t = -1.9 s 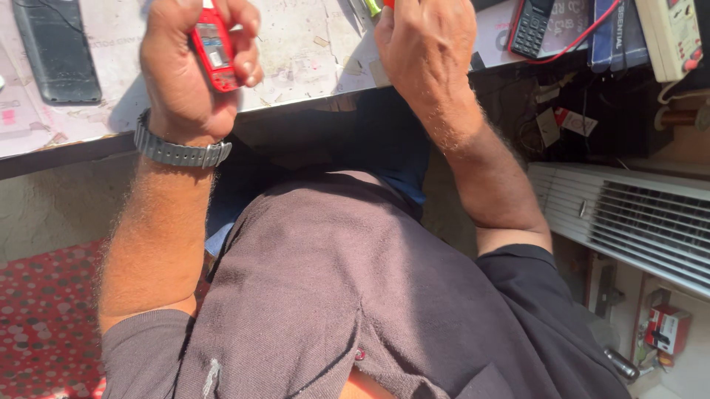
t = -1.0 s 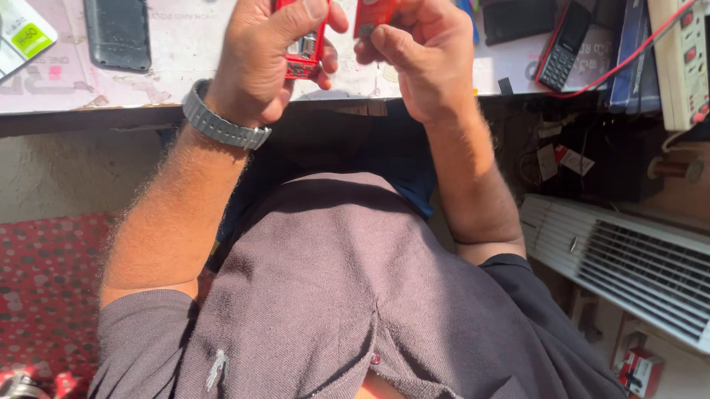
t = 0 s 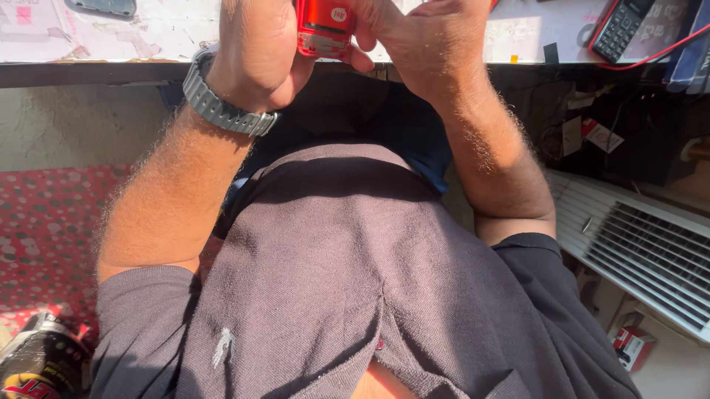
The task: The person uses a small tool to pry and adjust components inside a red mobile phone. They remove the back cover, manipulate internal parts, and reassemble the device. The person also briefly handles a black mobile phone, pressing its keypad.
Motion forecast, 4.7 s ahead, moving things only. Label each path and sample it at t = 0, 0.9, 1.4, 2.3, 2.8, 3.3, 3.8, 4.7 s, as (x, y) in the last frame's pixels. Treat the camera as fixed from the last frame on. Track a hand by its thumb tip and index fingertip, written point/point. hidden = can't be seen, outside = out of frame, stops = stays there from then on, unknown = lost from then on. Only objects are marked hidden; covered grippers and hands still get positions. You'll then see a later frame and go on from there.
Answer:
red keypad phone with black front: (326, 16) (342, 18) (327, 14) (327, 0) outside outside outside outside
red phone battery: (330, 7) (347, 12) (335, 12) outside outside outside hidden hidden
left hand: outside/(349, 8) outside/(365, 10) outside outside/(366, 20) outside/(368, 2) outside outside outside
right hand: outside (370, 5)/outside (359, 22)/outside (353, 13)/outside (346, 15)/outside (322, 48)/outside (364, 11)/outside outside

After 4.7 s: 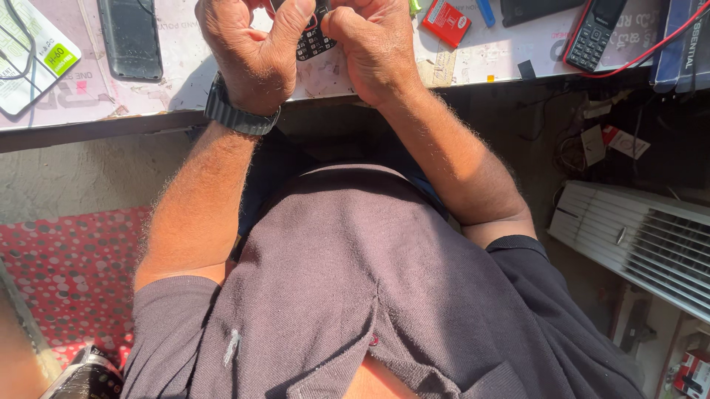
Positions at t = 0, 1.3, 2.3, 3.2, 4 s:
red keypad phone with black front: (307, 16) (303, 10) (301, 13) outside outside
left hand: outside/(291, 0) outside (307, 2)/outside outside outside
right hand: (326, 25)/(324, 23) (327, 25)/(313, 15) (326, 24)/(315, 20) (329, 26)/(317, 10) (328, 25)/(316, 9)

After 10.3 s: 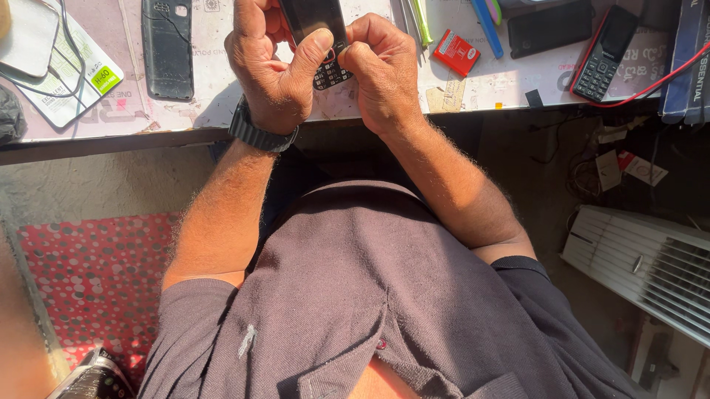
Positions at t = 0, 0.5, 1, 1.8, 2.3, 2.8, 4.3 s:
red keypad phone with black front: (318, 33) (318, 33) (316, 37) (317, 42) (332, 38) stops
left hand: (324, 33)/outside (321, 32)/outside (321, 34)/(293, 4) (317, 36)/(294, 26) (326, 36)/(323, 27) (325, 27)/(324, 29) (328, 25)/(328, 32)

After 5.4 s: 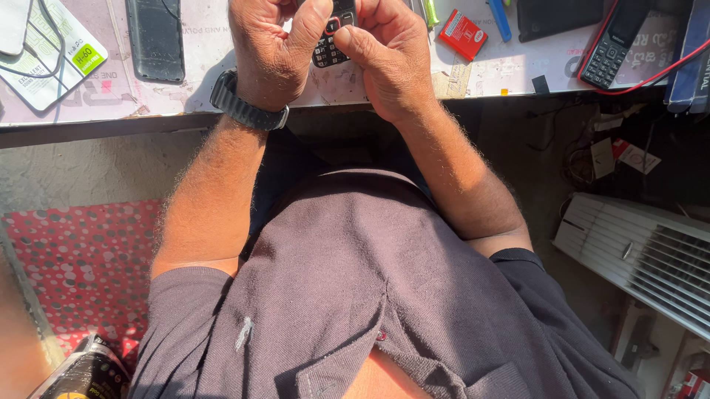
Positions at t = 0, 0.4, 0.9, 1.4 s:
left hand: (323, 1)/(326, 5) outside/(331, 2) outside outside
right hand: (342, 38)/(341, 20) (344, 29)/(348, 19) (323, 100)/(337, 31) unknown

